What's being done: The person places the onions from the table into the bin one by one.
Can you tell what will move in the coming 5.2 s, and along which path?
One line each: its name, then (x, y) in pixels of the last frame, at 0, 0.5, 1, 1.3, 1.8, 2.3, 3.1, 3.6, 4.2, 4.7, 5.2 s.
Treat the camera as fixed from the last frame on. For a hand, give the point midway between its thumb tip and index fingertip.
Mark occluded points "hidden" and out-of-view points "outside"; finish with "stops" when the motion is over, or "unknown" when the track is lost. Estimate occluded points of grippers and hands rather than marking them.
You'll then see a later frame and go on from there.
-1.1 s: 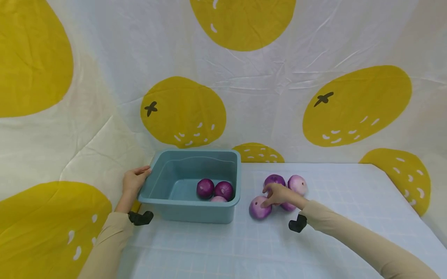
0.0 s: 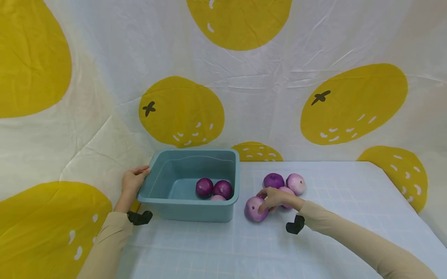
light purple onion: (256, 209) (258, 198) (257, 176) (251, 164) (229, 161) (211, 166) (189, 177) (191, 189) (190, 195) stops
right hand: (258, 207) (260, 196) (259, 174) (252, 161) (229, 157) (210, 163) (187, 175) (186, 188) (187, 188) (185, 184) (198, 176)

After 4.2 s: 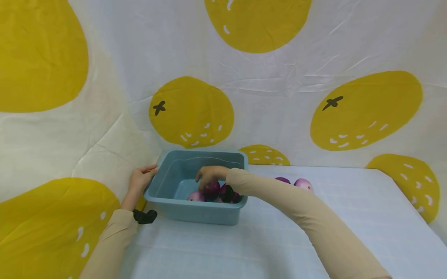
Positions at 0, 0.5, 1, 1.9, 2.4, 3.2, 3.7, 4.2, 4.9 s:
right hand: (195, 189) (194, 185) (208, 177) (251, 166) (278, 179) (302, 195) (299, 199) (292, 201) (287, 208)

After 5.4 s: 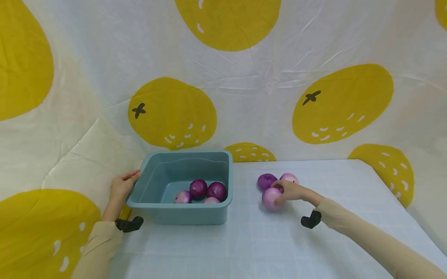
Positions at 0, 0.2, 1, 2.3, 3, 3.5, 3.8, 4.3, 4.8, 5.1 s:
light purple onion: (272, 199) (272, 190) (259, 160) (200, 164) (196, 183) (194, 193) (195, 201) stops
right hand: (273, 197) (272, 188) (258, 158) (197, 162) (193, 181) (187, 186) (188, 185) (200, 178) (224, 163) (241, 163)

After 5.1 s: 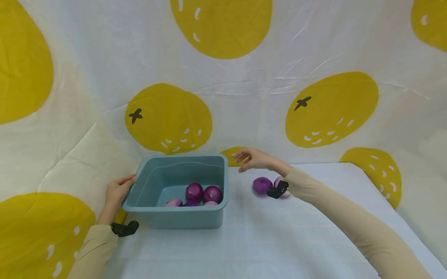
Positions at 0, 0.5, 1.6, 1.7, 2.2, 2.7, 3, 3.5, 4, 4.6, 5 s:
pale pink onion: (281, 186) (281, 186) (281, 186) (281, 186) (281, 186) (280, 185) (282, 186) (286, 188) (288, 190) (286, 182) (274, 173)
right hand: (236, 165) (257, 176) (294, 181) (294, 182) (288, 180) (282, 184) (285, 185) (287, 187) (290, 188) (286, 179) (274, 170)

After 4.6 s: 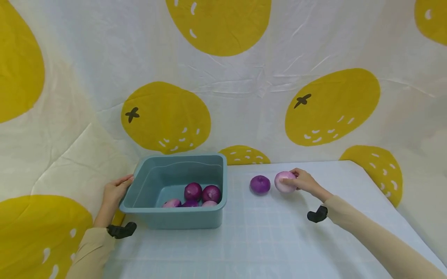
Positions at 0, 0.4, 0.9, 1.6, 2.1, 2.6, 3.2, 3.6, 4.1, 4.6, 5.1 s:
pale pink onion: (286, 182) (273, 174) (249, 162) (217, 162) (197, 160) (191, 175) (197, 193) stops
right hand: (286, 179) (273, 169) (246, 157) (212, 157) (193, 157) (186, 172) (188, 186) (191, 175) (206, 158) (232, 154) (252, 165)

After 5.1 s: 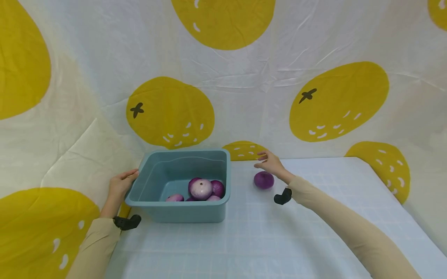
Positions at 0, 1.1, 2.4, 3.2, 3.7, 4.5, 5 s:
dark purple onion: (263, 180) (260, 180) (252, 182) (239, 165) (217, 154) (188, 152) (185, 157)
right hand: (256, 161) (265, 175) (253, 180) (247, 164) (239, 152) (204, 151) (192, 156)

